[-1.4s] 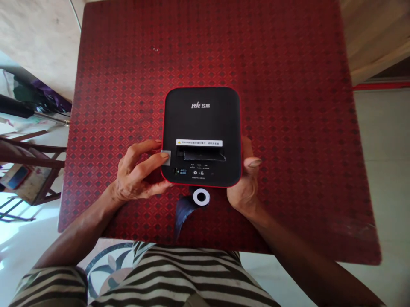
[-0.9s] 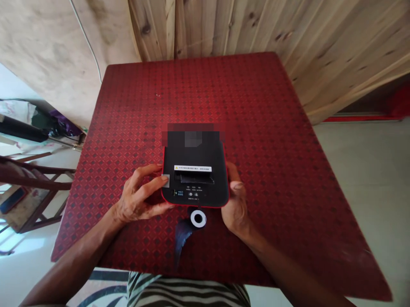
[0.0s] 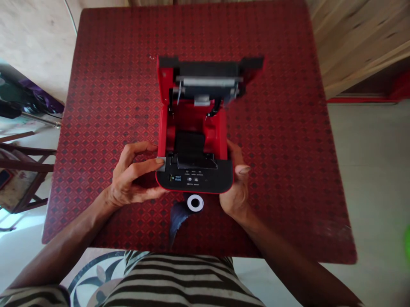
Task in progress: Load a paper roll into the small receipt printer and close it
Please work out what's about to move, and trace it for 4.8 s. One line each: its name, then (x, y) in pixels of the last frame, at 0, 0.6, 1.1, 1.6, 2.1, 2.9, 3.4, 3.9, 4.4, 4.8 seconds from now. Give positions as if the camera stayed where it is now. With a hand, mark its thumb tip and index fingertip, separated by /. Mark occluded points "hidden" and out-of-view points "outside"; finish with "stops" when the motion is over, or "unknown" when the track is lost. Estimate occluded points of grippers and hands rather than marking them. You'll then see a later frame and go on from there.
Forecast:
black and red receipt printer: (195, 136) (195, 134) (194, 134) (195, 135) (193, 133) (194, 126) (195, 128) (193, 129) stops
black paper roll with white ends: (190, 143) (190, 143) (185, 139) (189, 137) (321, 85) (248, 114) stops
black paper roll with white ends: (194, 204) (194, 204) (194, 204) (194, 204) (194, 204) (194, 204) (195, 202) (260, 230) (189, 138) (190, 141)
right hand: (248, 166)/(214, 139) (204, 136)/(194, 138) (189, 137)/(189, 143) (190, 140)/(185, 139) (295, 106)/(306, 79) (239, 124)/(258, 111) (196, 204)/(192, 191) (238, 223)/(225, 205) (195, 139)/(189, 145) (192, 138)/(190, 140)

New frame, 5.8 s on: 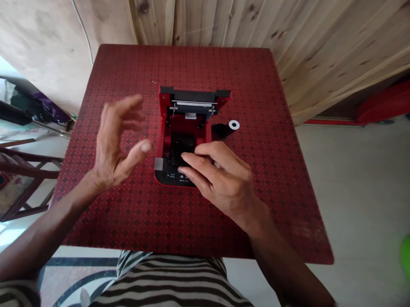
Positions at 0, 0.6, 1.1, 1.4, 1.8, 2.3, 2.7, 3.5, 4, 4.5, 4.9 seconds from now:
black and red receipt printer: (187, 139) (188, 147) (187, 146) (187, 147) (187, 147) (187, 148) (187, 148) (187, 149) (187, 140) (188, 139) (190, 139)
left hand: (147, 149)/(139, 99) (170, 128)/(190, 115) (177, 196)/(183, 154) (179, 199)/(178, 160) (177, 197)/(180, 158) (167, 188)/(163, 164) stops
right hand: (185, 167)/(180, 163) (196, 169)/(185, 168) (194, 174)/(184, 172) (194, 175)/(185, 171) (223, 171)/(220, 156) (206, 166)/(201, 159) (206, 166)/(201, 159) (205, 165)/(201, 159) (204, 166)/(200, 158) (188, 143)/(184, 148) (183, 144)/(181, 144)

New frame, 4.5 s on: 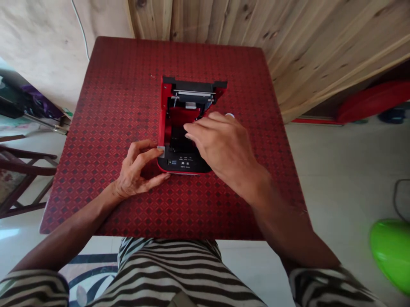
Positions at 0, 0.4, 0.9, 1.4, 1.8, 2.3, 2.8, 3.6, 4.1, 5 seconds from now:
black paper roll with white ends: (229, 117) (229, 117) (229, 117) (229, 117) (229, 117) (229, 117) (232, 119) (190, 131) (184, 134) (182, 137)
black paper roll with white ends: (181, 136) (182, 136) (192, 129) (252, 135) (239, 145) (222, 159) (222, 159) hidden hidden hidden
right hand: (189, 132)/(184, 137) (183, 135)/(180, 135) (194, 135)/(186, 127) (245, 140)/(253, 134) (235, 152)/(240, 143) (234, 160)/(234, 143) (222, 122)/(226, 116) (193, 136)/(185, 130) (188, 138)/(178, 136) (179, 159)/(175, 142)

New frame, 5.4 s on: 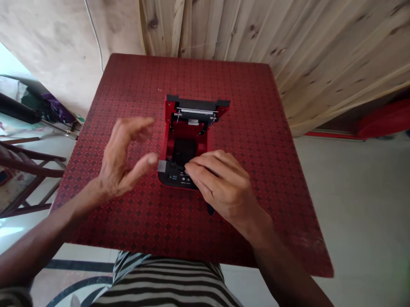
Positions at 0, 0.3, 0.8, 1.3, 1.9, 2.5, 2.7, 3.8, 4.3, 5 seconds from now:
black and red receipt printer: (189, 145) (189, 147) (189, 155) stops
left hand: (158, 161)/(155, 121) (187, 111)/(199, 84) (181, 203)/(189, 156) (183, 197)/(190, 161) (169, 188)/(166, 168) (169, 187)/(164, 164) stops
right hand: (191, 170)/(186, 170) (196, 171)/(187, 171) (194, 173)/(185, 172) (192, 176)/(179, 173) (219, 171)/(220, 147) (194, 189)/(206, 159) (195, 187)/(206, 162) (194, 189)/(205, 165) stops

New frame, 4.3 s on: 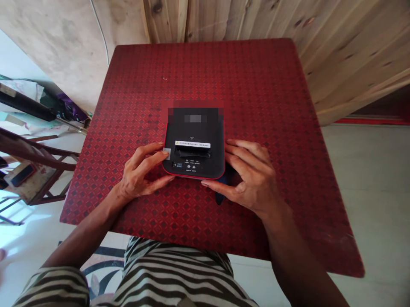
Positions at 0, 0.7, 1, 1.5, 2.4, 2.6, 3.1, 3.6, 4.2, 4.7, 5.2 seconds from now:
black and red receipt printer: (195, 143) (195, 142) (195, 142) (194, 142) (193, 135) stops
black paper roll with white ends: (192, 141) (192, 141) (192, 141) (192, 141) (192, 141) (191, 137) (191, 134) (273, 104) (242, 125) stops
black paper roll with white ends: hidden hidden hidden hidden hidden hidden hidden (235, 163) (235, 163) (258, 162) (193, 135)
right hand: (200, 180)/(211, 154) (202, 179)/(211, 153) (202, 179)/(211, 152) (202, 178)/(211, 152) (200, 137)/(194, 136) (191, 133)/(189, 137) (191, 138)/(189, 137) (264, 113)/(275, 100) (261, 144)/(264, 133) (251, 168)/(250, 154) (195, 137)/(189, 139)

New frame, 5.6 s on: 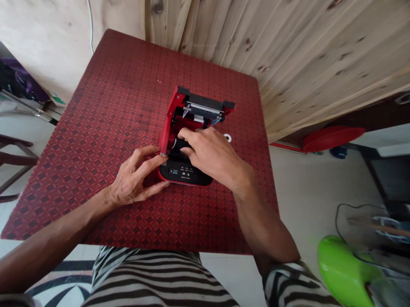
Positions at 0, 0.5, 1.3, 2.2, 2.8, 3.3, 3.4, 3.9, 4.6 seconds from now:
black and red receipt printer: (191, 139) (191, 139) (198, 143) (192, 148) (192, 149) (191, 148) (191, 148) (191, 148) (192, 142)
left hand: (166, 181)/(167, 156) (166, 182)/(168, 156) (200, 112)/(204, 92) (181, 192)/(195, 152) (166, 179)/(168, 157) (165, 180)/(166, 158) (165, 180)/(166, 158) (165, 178)/(166, 157) (167, 181)/(164, 157)
right hand: (185, 147)/(180, 144) (190, 144)/(175, 143) (193, 164)/(195, 168) (208, 174)/(213, 162) (224, 181)/(210, 147) (221, 181)/(211, 145) (221, 181)/(211, 145) (221, 180)/(212, 145) (228, 162)/(218, 144)

